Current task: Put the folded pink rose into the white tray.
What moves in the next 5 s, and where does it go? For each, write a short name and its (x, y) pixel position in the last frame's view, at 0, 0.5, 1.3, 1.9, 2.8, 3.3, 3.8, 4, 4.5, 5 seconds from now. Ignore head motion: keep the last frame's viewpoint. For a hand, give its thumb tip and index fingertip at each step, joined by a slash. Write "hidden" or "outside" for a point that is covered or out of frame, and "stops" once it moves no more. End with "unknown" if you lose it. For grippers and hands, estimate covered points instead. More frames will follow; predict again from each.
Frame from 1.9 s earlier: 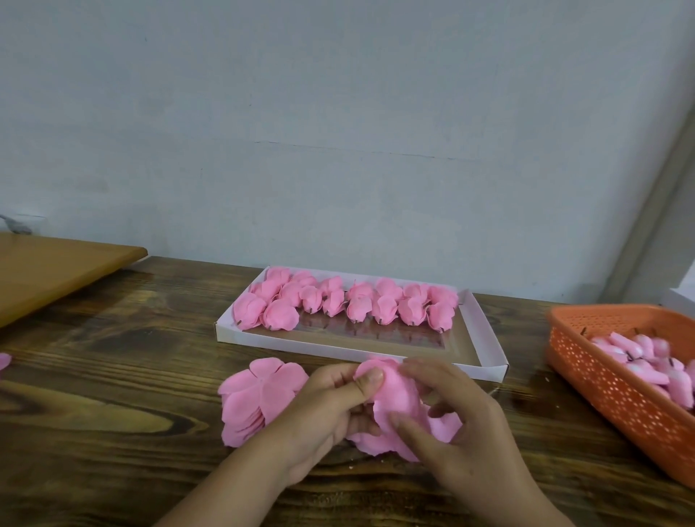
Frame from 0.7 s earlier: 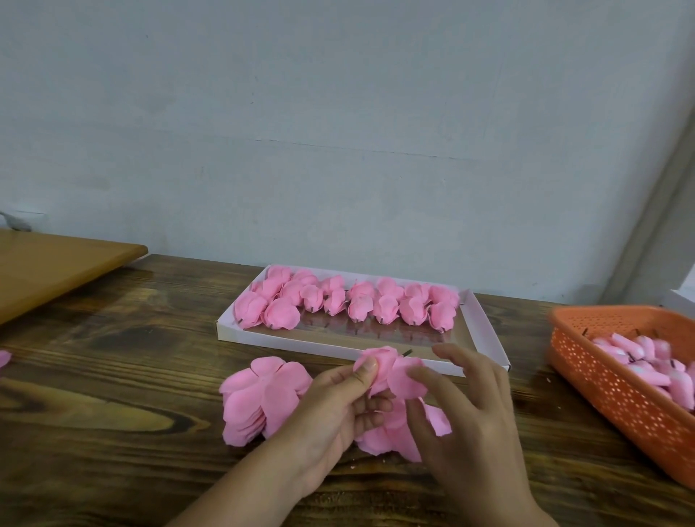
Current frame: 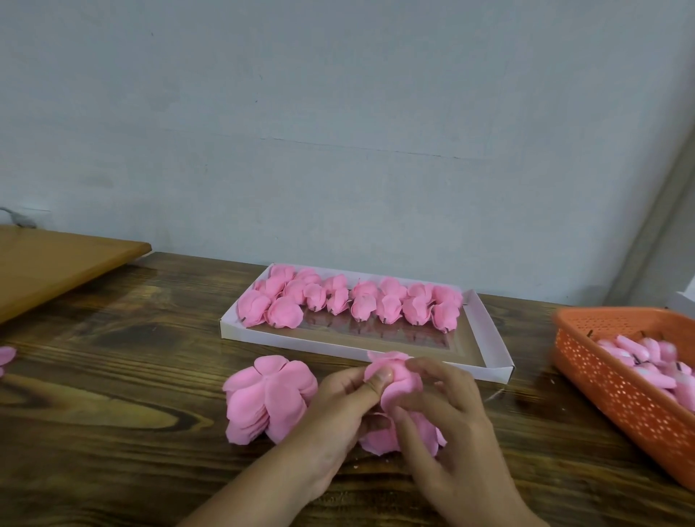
folded pink rose: (395, 380) (394, 385) (402, 388) (402, 387) (396, 377) (404, 389) (416, 389) (415, 391) (412, 393) (403, 386)
left hand: (392, 365)/(411, 374) (394, 370)/(413, 380) (399, 383)/(414, 385) (413, 397)/(400, 341) (384, 368)/(404, 362) (391, 373)/(414, 377) (404, 381)/(400, 347) (420, 393)/(418, 361) (412, 403)/(416, 373) (393, 388)/(400, 368)
right hand: (395, 413)/(383, 407) (404, 403)/(394, 390) (429, 394)/(430, 367) (415, 398)/(400, 380) (411, 389)/(406, 365) (404, 411)/(401, 363) (410, 391)/(407, 362) (409, 392)/(403, 373) (409, 396)/(399, 378) (424, 393)/(402, 368)

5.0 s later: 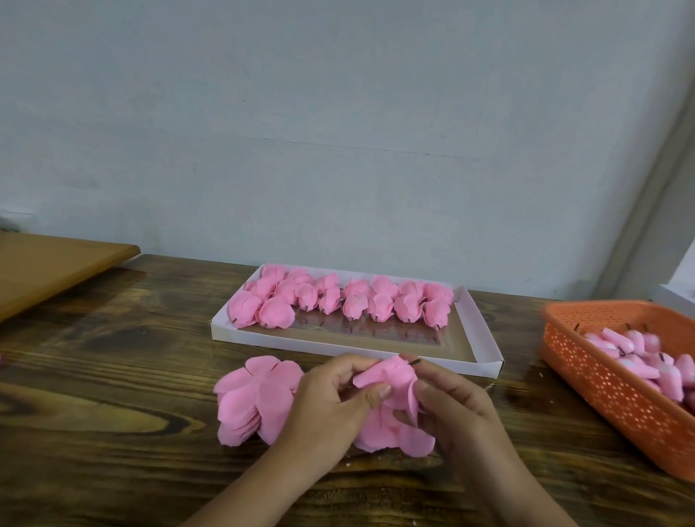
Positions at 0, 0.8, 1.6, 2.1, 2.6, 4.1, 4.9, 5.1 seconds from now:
folded pink rose: (393, 382) (395, 387) (393, 381) (385, 376) (396, 396) (356, 387) (354, 399) (353, 415)
left hand: (384, 385)/(390, 365) (401, 392)/(403, 364) (386, 388)/(389, 363) (386, 388)/(395, 373) (394, 404)/(407, 394) (393, 372)/(396, 395) (393, 370)/(378, 380) (377, 366)/(370, 369)
right hand: (414, 389)/(392, 365) (395, 392)/(394, 375) (428, 381)/(429, 383) (399, 393)/(393, 404) (401, 404)/(404, 382) (378, 427)/(361, 424) (358, 436)/(341, 441) (341, 453)/(351, 478)

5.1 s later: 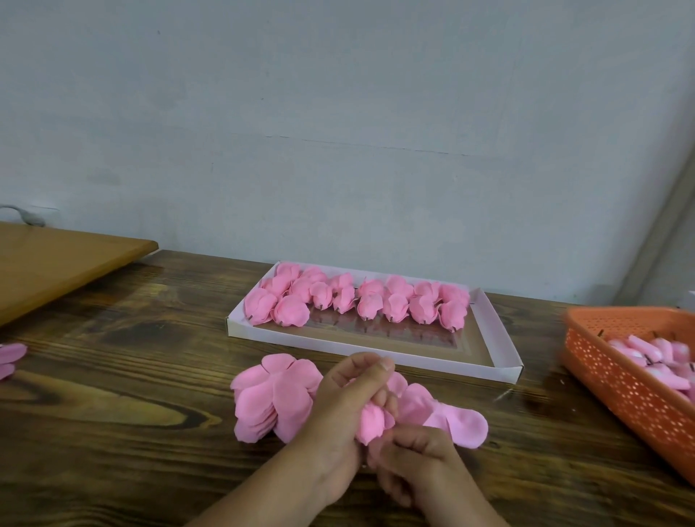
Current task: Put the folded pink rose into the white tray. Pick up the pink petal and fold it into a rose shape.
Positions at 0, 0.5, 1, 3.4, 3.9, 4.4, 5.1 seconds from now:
folded pink rose: (370, 417) (367, 424) (360, 428) hidden (319, 314) stops
left hand: (397, 368)/(389, 371) (385, 359)/(379, 367) (378, 356)/(368, 363) unknown
right hand: (359, 455)/(369, 481) (364, 446)/(351, 449) (354, 458)/(349, 477) unknown

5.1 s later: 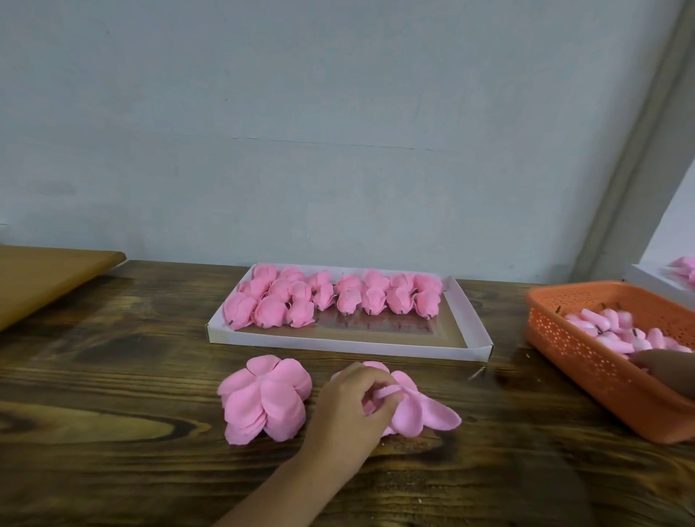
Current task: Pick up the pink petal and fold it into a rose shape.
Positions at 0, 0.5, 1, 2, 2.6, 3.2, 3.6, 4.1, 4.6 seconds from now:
pink bud with stem: hidden hidden hidden (413, 369) (400, 368) (403, 361) (393, 372) (395, 368) (389, 369)

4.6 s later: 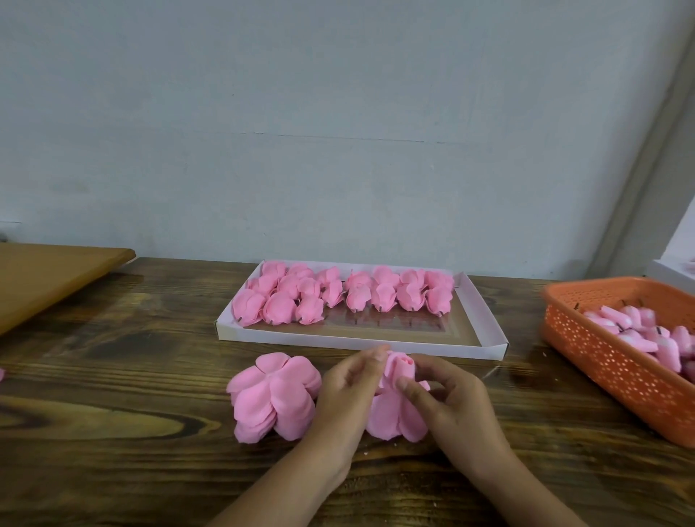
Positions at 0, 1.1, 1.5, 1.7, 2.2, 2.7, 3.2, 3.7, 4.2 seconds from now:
pink petal sheet: (399, 392) (399, 394) (386, 393) (383, 390) (394, 377) (402, 376) (400, 373) (393, 374) (385, 370)
pink bud with stem: (402, 367) (401, 364) (377, 359) (372, 357) (385, 357) (395, 359) (393, 360) (388, 361) (372, 350)
left hand: (382, 350)/(394, 348) (403, 365)/(411, 357) (378, 360)/(387, 363) (372, 357)/(381, 366) (390, 357)/(403, 360) (393, 360)/(406, 360) (398, 367)/(396, 360) (391, 362)/(391, 355) (370, 348)/(373, 346)
right hand: (398, 378)/(391, 364) (403, 382)/(394, 359) (402, 415)/(387, 369) (394, 432)/(368, 392) (398, 384)/(391, 381) (406, 372)/(406, 382) (402, 374)/(405, 367) (407, 371)/(402, 366) (399, 400)/(398, 384)

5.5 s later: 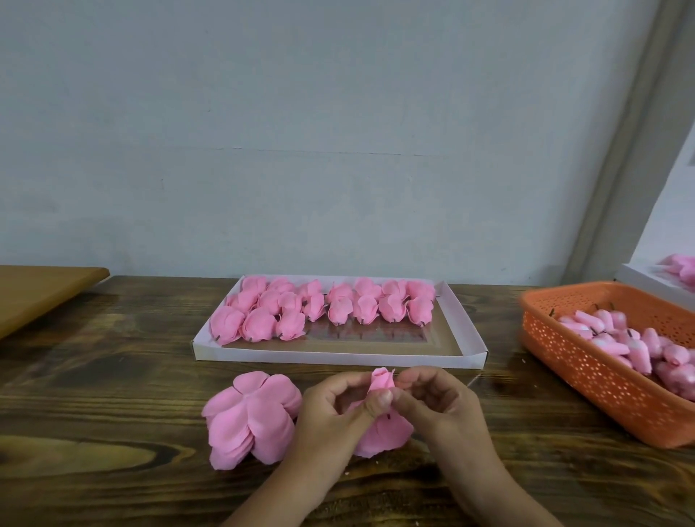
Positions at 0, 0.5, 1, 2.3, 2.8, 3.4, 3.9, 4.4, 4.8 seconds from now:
pink bud with stem: (381, 379) (381, 376) (384, 380) (375, 376) (381, 382) (392, 401) (389, 396) (386, 389) (388, 387)
left hand: (396, 394)/(389, 377) (385, 392)/(391, 370) (406, 401)/(396, 367) (385, 385)/(388, 365) (390, 397)/(385, 370) (401, 408)/(389, 388) (392, 408)/(387, 394) (400, 405)/(392, 381) (395, 402)/(391, 375)
right hand: (388, 397)/(393, 386) (383, 401)/(380, 377) (378, 400)/(389, 391) (392, 390)/(395, 383) (394, 391)/(383, 380) (401, 391)/(400, 374) (408, 389)/(407, 367) (396, 392)/(397, 381) (393, 394)/(383, 392)

